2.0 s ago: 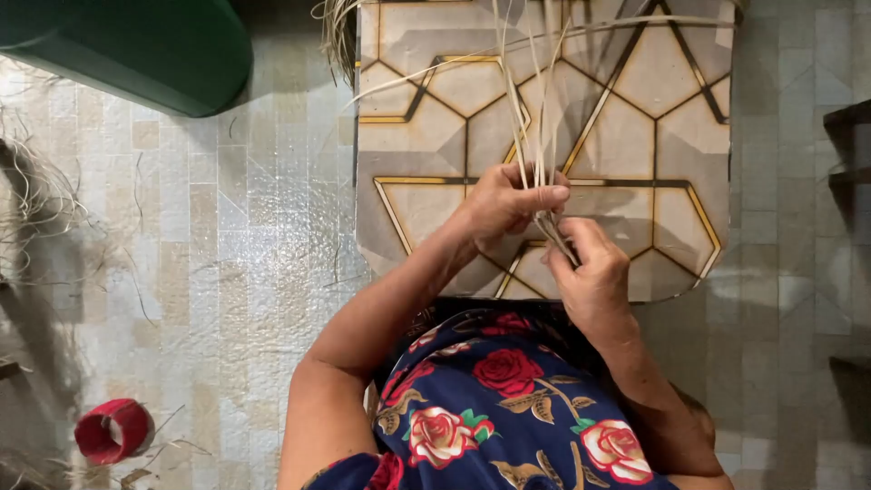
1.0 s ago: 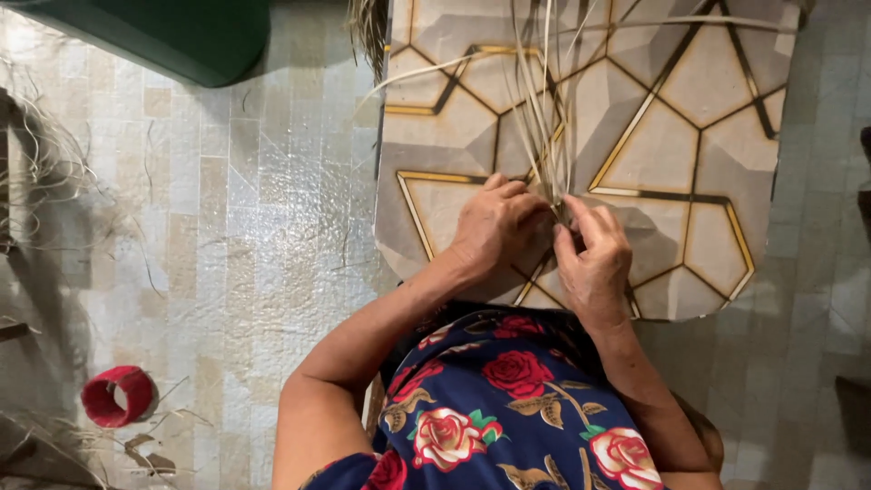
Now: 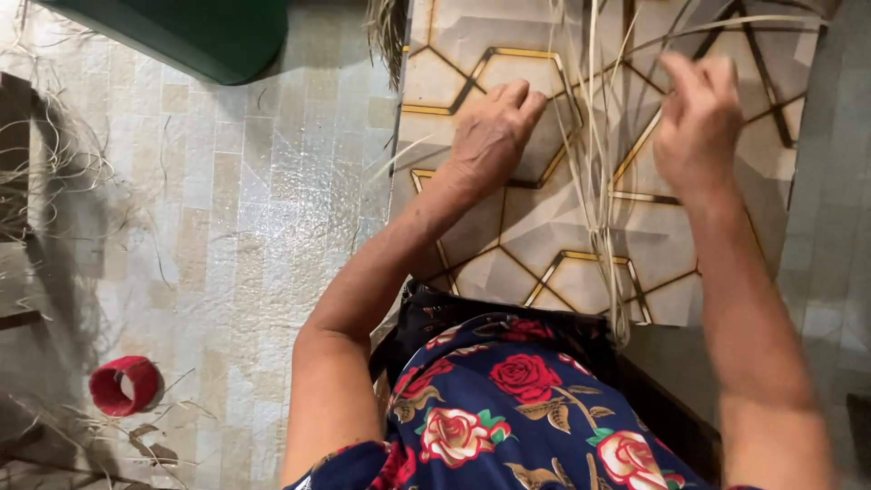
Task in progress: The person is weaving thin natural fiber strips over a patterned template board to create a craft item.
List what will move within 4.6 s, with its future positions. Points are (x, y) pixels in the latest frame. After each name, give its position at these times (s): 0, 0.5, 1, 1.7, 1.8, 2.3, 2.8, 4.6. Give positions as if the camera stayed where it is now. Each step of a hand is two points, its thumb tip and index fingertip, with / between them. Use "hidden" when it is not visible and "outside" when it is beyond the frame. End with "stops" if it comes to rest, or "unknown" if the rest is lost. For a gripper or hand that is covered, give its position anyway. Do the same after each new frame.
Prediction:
long curved fiber strip: (592, 79) (596, 64) stops
pale fiber strip: hidden hidden hidden hidden hidden hidden (574, 190) (757, 265)
thin fiber scrap: hidden hidden outside (214, 95) (240, 100) hidden hidden hidden
left hand: (516, 104)/(531, 101) outside/(480, 2) (506, 6)/(507, 23) (68, 166)/(58, 133) (338, 161)/(354, 155) (463, 199)/(472, 189) (519, 185)/(522, 177) (570, 128)/(534, 90)
right hand: (680, 96)/(663, 61) (646, 72)/(639, 58) (659, 64)/(652, 44) unknown

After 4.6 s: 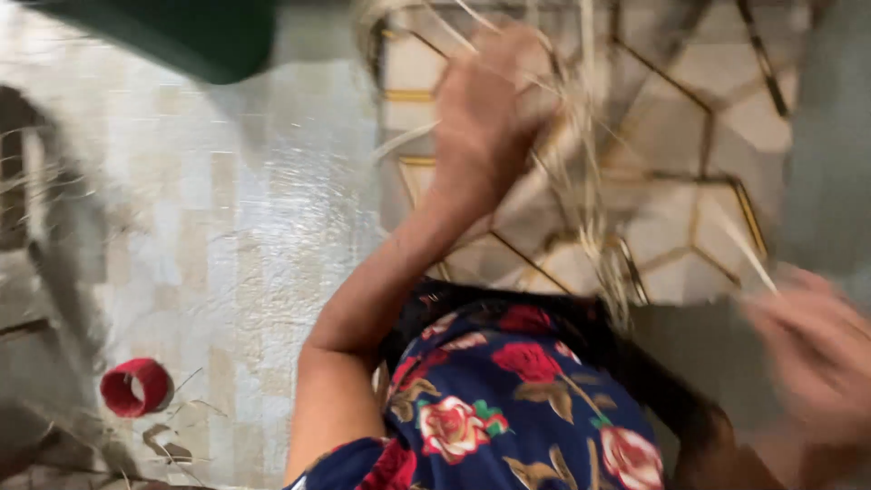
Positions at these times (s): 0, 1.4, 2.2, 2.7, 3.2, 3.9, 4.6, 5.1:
partly woven bunch of fiber strips: (593, 238) (593, 238) (548, 216) (548, 214) (548, 212) stops
pale fiber strip: (749, 252) (606, 223) (564, 211) (566, 210) (567, 212) (566, 207) (649, 199) (590, 202)
left hand: (555, 115)/(517, 77) (508, 231)/(511, 231) (516, 214)/(517, 210) (539, 215)/(540, 213) stops

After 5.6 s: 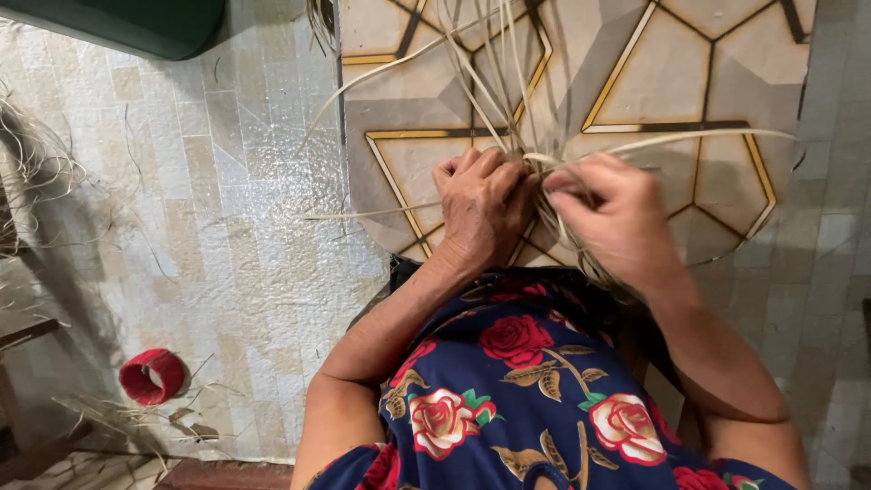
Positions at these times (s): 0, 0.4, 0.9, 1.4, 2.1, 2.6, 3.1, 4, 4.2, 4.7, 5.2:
pale fiber strip: (578, 159) (574, 159) (609, 139) (650, 128) (605, 140) (585, 146) (598, 130) (618, 64) (577, 75) (575, 91) (572, 98)
left hand: (537, 178)/(528, 177) (537, 175)/(529, 170) (531, 175)/(522, 173) (529, 171)/(521, 172) (530, 170)/(516, 173) (530, 170)/(521, 172) (525, 175)/(528, 173) (520, 168)/(528, 166) (521, 169)/(526, 168) (488, 58)/(483, 58) (499, 214)/(488, 193)
right hand: (551, 200)/(557, 184) (540, 193)/(547, 185) (555, 174)/(535, 163) (543, 153)/(542, 146) (527, 199)/(536, 189) (832, 240)/(852, 242) (553, 177)/(538, 152) (518, 121)/(512, 114) (544, 175)/(547, 168) (526, 187)/(531, 164) (526, 186)/(541, 180)

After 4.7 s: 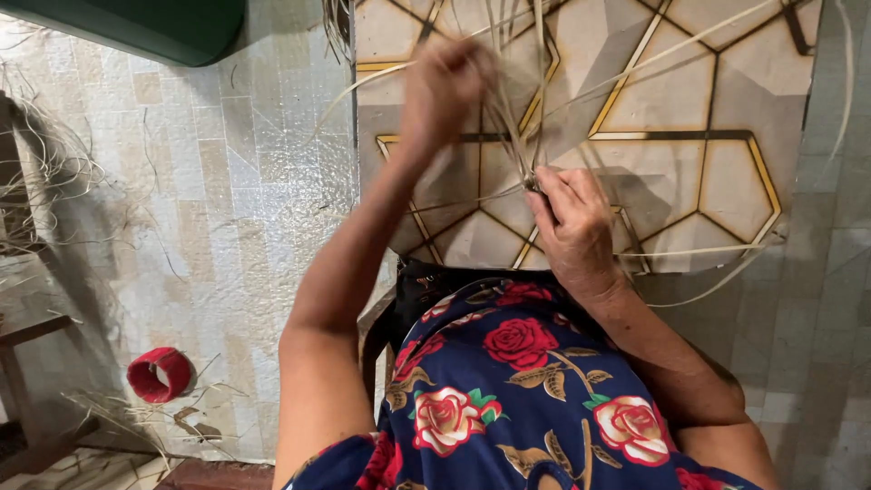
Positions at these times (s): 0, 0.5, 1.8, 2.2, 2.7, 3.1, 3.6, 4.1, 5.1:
partly woven bunch of fiber strips: (531, 180) (533, 182) (538, 181) (545, 182) (562, 194) (561, 186) (550, 177) (538, 165) (516, 158)
pale fiber strip: (578, 98) (576, 105) (591, 134) (609, 128) (605, 139) hidden hidden hidden hidden
left hand: (495, 67)/(490, 67) (504, 216)/(493, 196) (532, 186)/(526, 185) (541, 185)/(538, 188) (564, 203)/(537, 152) (506, 65)/(477, 21) (519, 180)/(509, 174) (545, 165)/(526, 161) (512, 143)/(508, 159)
right hand: (530, 191)/(536, 169) (530, 190)/(544, 184) (624, 215)/(618, 204) (609, 210)/(622, 180) (568, 208)/(557, 203) (575, 204)/(568, 182) (564, 190)/(556, 168) (541, 203)/(547, 173) unknown

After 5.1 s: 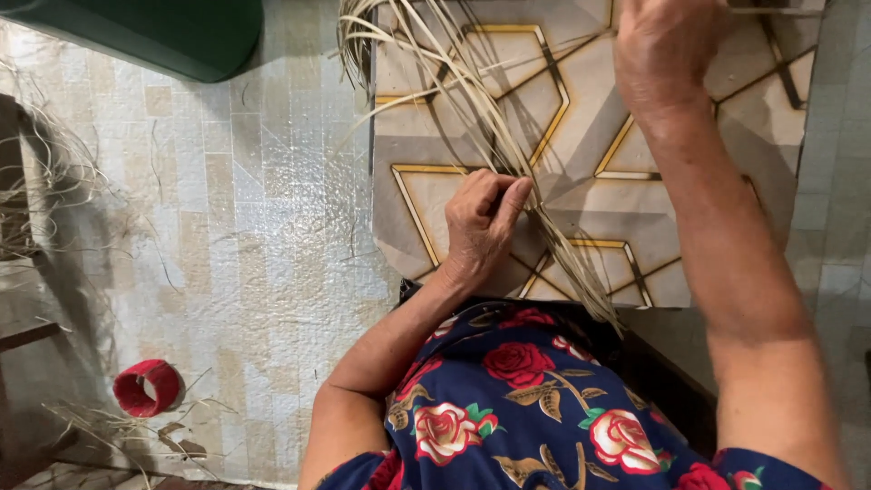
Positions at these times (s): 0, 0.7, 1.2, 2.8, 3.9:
partly woven bunch of fiber strips: (531, 197) (520, 205) (530, 216) (510, 230) (510, 230)
pale fiber strip: hidden (537, 144) (506, 240) hidden (558, 219)
left hand: (527, 183)/(522, 197) (495, 234)/(541, 195) (485, 150)/(477, 164) (323, 63)/(284, 64) (488, 227)/(476, 232)

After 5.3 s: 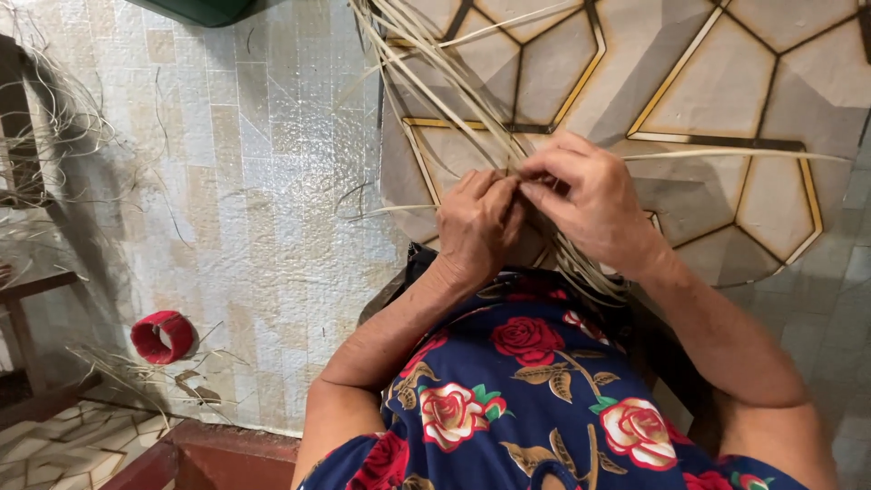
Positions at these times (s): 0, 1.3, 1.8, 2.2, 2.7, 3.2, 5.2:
partly woven bunch of fiber strips: (525, 180) (535, 183) (534, 185) (528, 178) (534, 185) (539, 184) (550, 180)
pale fiber strip: (633, 157) (601, 168) (693, 160) (647, 154) (627, 156) (625, 160) (624, 169)
left hand: (522, 189)/(518, 189) (527, 183)/(525, 180) (534, 186)/(523, 182) (524, 191)/(517, 187) (524, 189)/(512, 191) (535, 190)/(522, 189) (552, 177)/(541, 180)
right hand: (521, 182)/(519, 171) (545, 212)/(539, 201) (548, 200)/(542, 187) (523, 171)/(526, 169) (541, 226)/(534, 216) (545, 203)/(570, 205) unknown

